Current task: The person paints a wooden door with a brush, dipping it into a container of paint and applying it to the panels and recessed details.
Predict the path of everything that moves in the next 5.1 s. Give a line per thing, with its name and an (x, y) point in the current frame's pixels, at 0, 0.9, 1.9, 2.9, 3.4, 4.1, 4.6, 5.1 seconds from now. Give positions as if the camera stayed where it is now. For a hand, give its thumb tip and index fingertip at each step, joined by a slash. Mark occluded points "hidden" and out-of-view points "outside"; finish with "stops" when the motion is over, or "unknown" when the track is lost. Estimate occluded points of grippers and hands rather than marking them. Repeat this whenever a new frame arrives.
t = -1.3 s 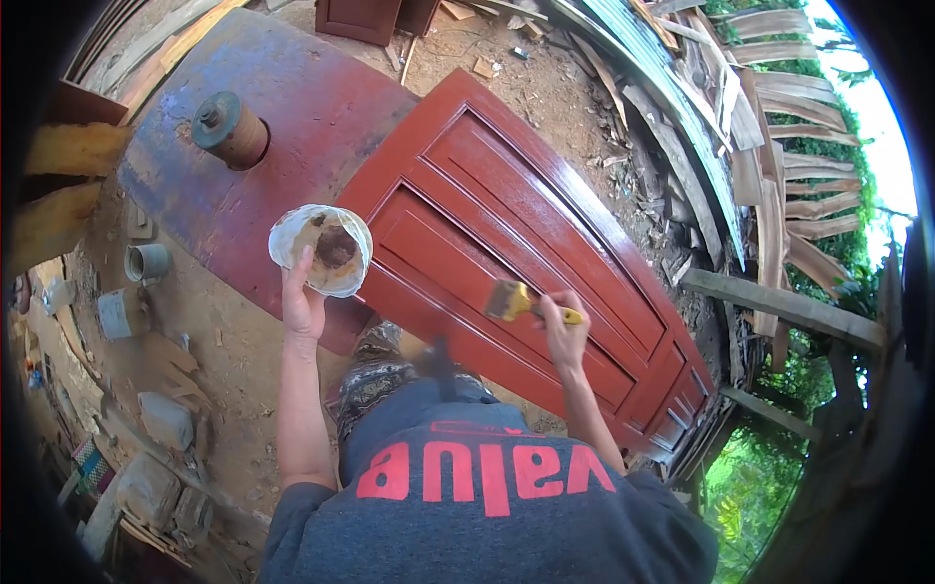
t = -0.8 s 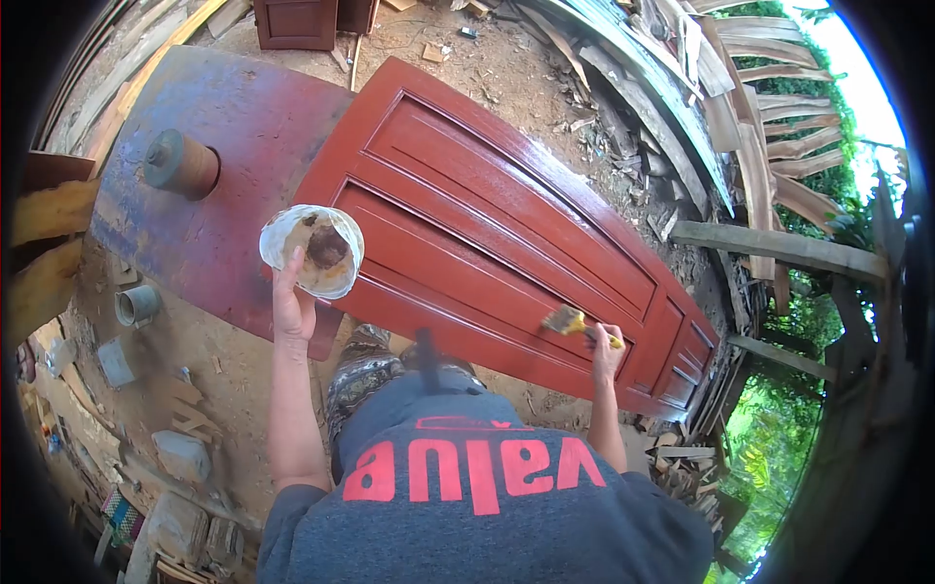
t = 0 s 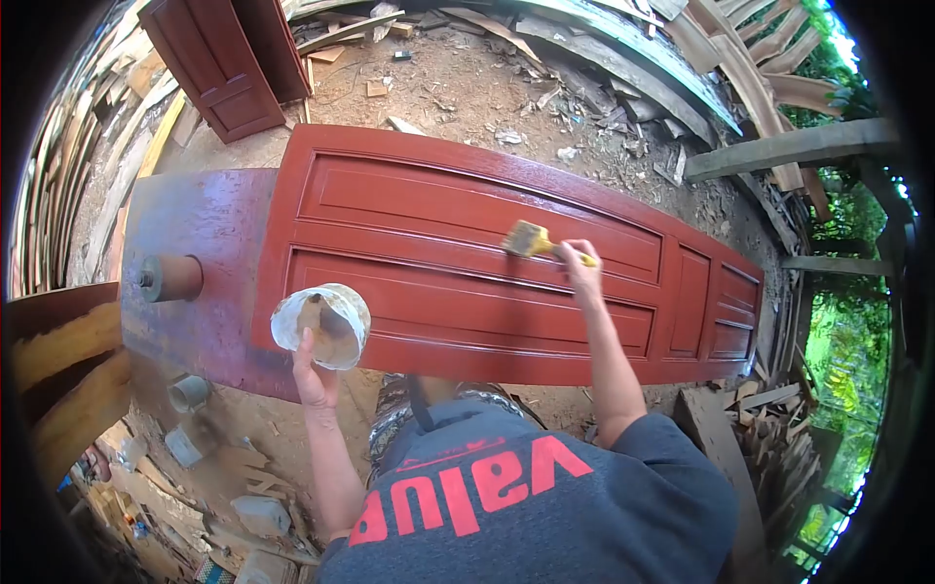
white plastic paint container: (321, 326) (351, 319) (483, 318) (403, 359) (310, 439) (345, 382) (410, 359) (300, 378)
yellow-handled paintbrush: (545, 245) (554, 204) (691, 273) (624, 327) (358, 328) (630, 388) (656, 353) (502, 380)
left hand: (302, 334)/(309, 312) (335, 326)/(336, 307) (480, 320)/(471, 299) (391, 370)/(386, 341) (298, 455)/(297, 429) (329, 391)/(334, 366) (398, 361)/(398, 337) (287, 391)/(289, 364)
right hand: (564, 244)/(562, 246) (571, 195)/(569, 199) (696, 264)/(701, 266) (624, 321)/(630, 319) (349, 334)/(354, 324) (649, 383)/(646, 389) (673, 356)/(672, 355) (519, 384)/(512, 377)

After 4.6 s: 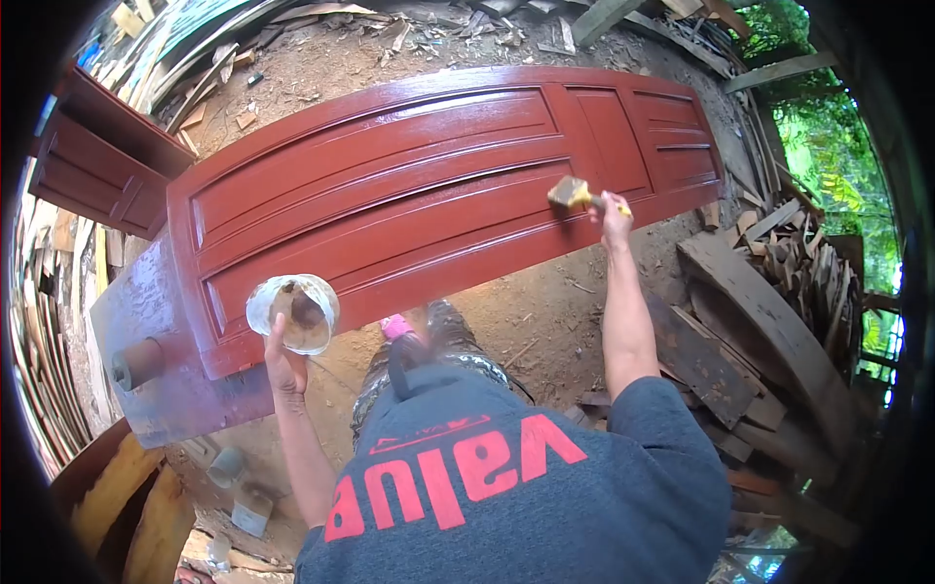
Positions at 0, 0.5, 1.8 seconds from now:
white plastic paint container: (294, 314) (228, 378) (401, 248)
yellow-handled paintbrush: (584, 197) (380, 290) (608, 212)
left hand: (276, 318)/(280, 300) (217, 393)/(220, 372) (390, 252)/(383, 237)
right hand: (605, 191)/(605, 192) (395, 286)/(391, 284) (624, 217)/(622, 213)

